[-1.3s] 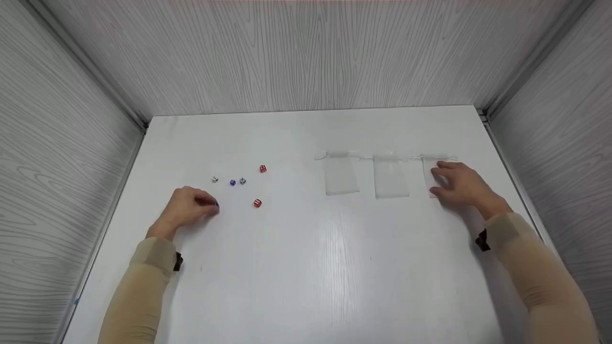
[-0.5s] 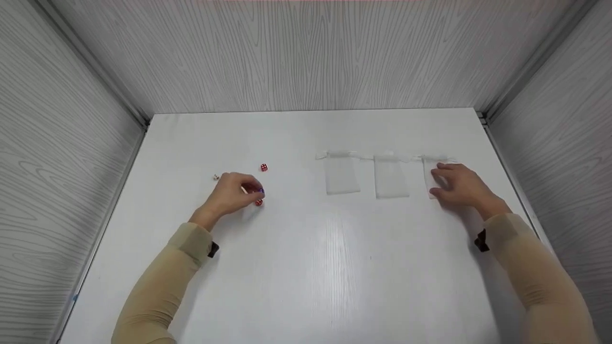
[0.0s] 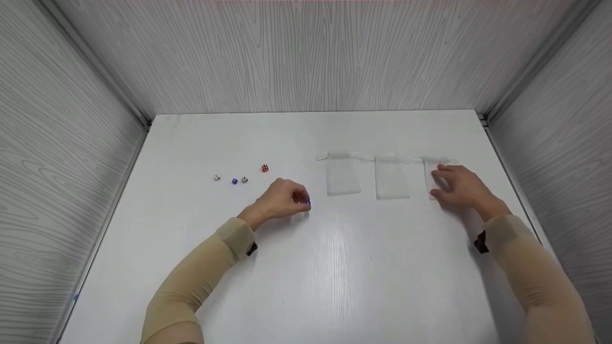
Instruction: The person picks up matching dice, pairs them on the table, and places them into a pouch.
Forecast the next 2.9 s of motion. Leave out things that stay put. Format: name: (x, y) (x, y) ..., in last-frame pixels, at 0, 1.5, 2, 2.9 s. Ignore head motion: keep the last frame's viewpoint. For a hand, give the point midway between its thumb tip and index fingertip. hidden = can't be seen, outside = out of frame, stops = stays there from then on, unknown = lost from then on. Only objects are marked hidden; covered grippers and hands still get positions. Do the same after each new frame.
small blue die: (309, 203) (348, 217) stops
left hand: (306, 201) (328, 198) (277, 173) unknown

